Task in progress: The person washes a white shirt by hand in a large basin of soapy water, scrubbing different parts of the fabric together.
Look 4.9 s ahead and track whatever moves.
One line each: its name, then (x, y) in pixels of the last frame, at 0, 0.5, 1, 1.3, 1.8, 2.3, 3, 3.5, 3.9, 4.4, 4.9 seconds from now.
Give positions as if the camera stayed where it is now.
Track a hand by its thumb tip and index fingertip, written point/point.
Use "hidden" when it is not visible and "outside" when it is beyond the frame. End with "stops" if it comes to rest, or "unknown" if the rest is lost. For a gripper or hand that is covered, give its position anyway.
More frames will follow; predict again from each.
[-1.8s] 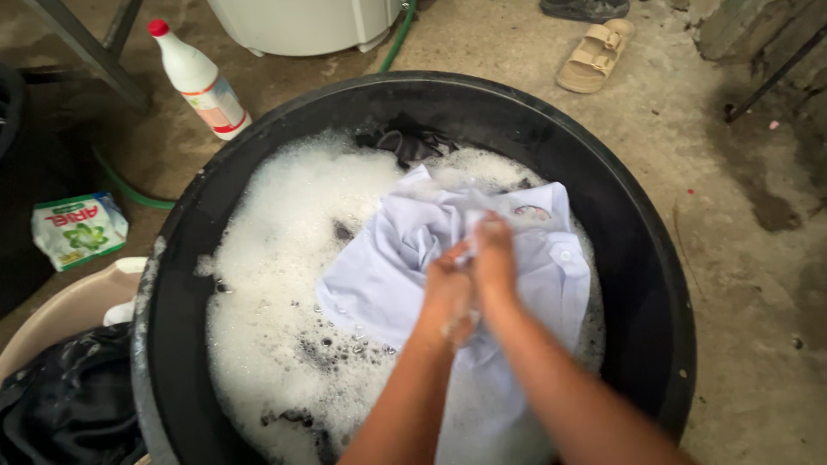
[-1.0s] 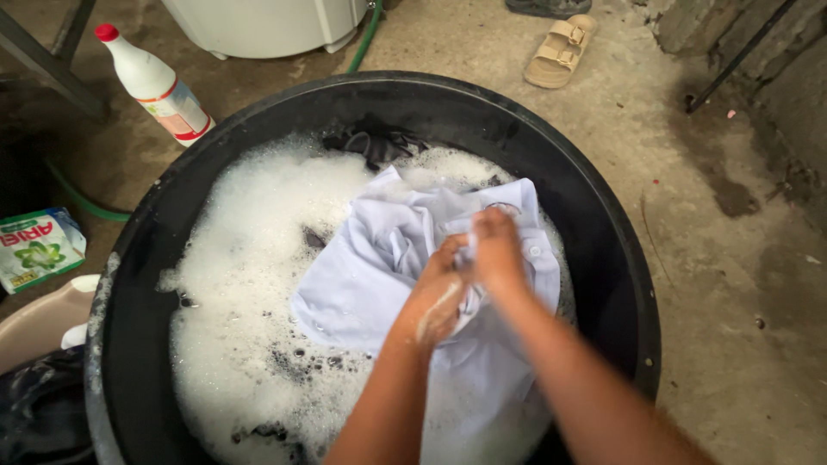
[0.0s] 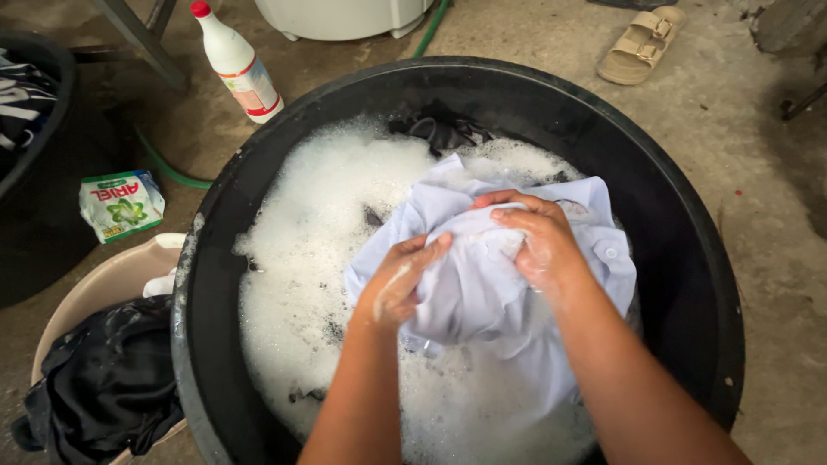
white shirt: (491, 269) (488, 266) (475, 263) (469, 265) (477, 262) (474, 260) (471, 257) stops
left hand: (452, 241)/(454, 245) (429, 220)/(436, 225) (429, 230)/(445, 224) (435, 248)/(449, 236) (444, 246)/(456, 227) (435, 235)/(448, 222) (448, 244)/(453, 239) (433, 238)/(452, 238) (421, 222)/(439, 221) (432, 230)/(445, 235) (431, 237)/(450, 240)
right hand: (495, 218)/(484, 210) (461, 207)/(481, 220) (451, 216)/(461, 232) (432, 238)/(438, 250) (450, 213)/(457, 228) (428, 222)/(432, 231) (421, 248)/(416, 244) (472, 220)/(467, 220) (398, 233)/(423, 257) (439, 232)/(441, 237) (407, 224)/(424, 239)

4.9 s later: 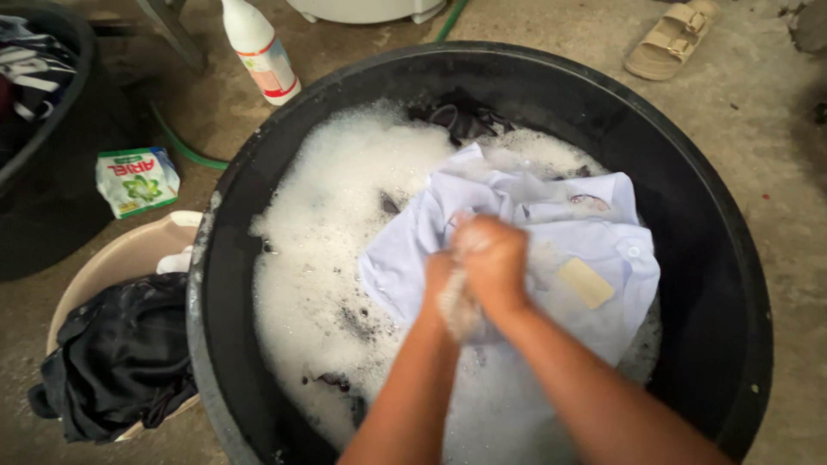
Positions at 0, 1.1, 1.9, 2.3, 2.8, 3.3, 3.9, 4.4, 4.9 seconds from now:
white shirt: (510, 260) (519, 256) (521, 256) (520, 260) (522, 260) (531, 262) (523, 254) (528, 246) (521, 263)
left hand: (470, 238)/(489, 242) (486, 212)/(486, 220) (471, 226)/(495, 227) (483, 222)/(494, 228) (516, 232)/(522, 237) (456, 204)/(458, 217) (459, 199)/(478, 201) (470, 238)/(444, 214) (434, 253)/(440, 231)
right hand: (450, 226)/(467, 243) (479, 205)/(473, 188) (428, 261)/(427, 247) (469, 237)/(474, 230) (512, 220)/(508, 214) (493, 232)/(502, 193) (430, 243)/(436, 232) (575, 148)/(579, 144) (538, 224)/(544, 203)

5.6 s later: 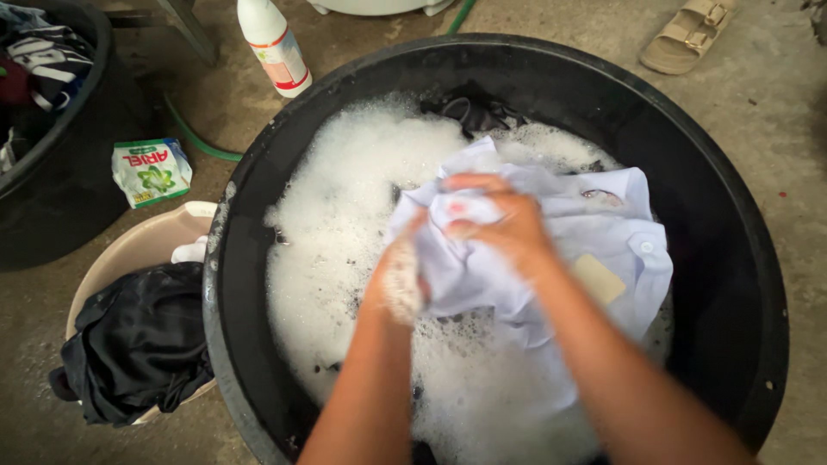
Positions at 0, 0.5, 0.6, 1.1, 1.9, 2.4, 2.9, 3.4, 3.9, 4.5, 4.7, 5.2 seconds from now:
white shirt: (526, 258) (529, 260) (531, 263) (540, 255) (537, 252) (552, 250) (540, 252) (540, 259) (545, 252) (539, 248) (545, 240) (549, 241)
left hand: (441, 219)/(451, 230) (463, 225)/(482, 238) (481, 219)/(489, 229) (442, 195)/(433, 190) (486, 216)/(492, 212) (464, 196)/(459, 171) (503, 239)/(501, 227) (472, 203)/(464, 205) (470, 216)/(467, 205) (474, 212)/(480, 211) (463, 193)/(438, 174) (478, 211)/(479, 197)
right hand: (450, 229)/(446, 202) (429, 269)/(432, 266) (459, 247)/(462, 243) (502, 267)/(515, 243) (431, 250)/(443, 247) (507, 256)/(526, 221) (484, 223)/(474, 218) (527, 216)/(537, 199) (437, 232)/(437, 226) (511, 201)/(523, 194) (503, 230)/(500, 189) (445, 223)/(456, 233)

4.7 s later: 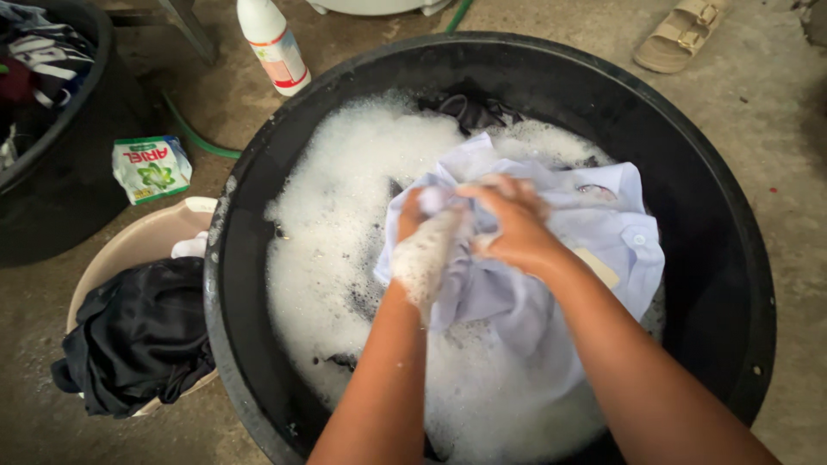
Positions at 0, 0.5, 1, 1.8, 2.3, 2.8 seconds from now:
left hand: (442, 208)/(417, 190) (457, 226)/(459, 212) (454, 210)/(437, 209) (472, 234)/(465, 224) (434, 269)/(417, 235) (429, 258)/(407, 244)
right hand: (483, 244)/(479, 203) (423, 239)/(435, 249) (461, 199)/(469, 186) (521, 207)/(518, 199) (437, 262)/(446, 217) (438, 270)/(448, 232)

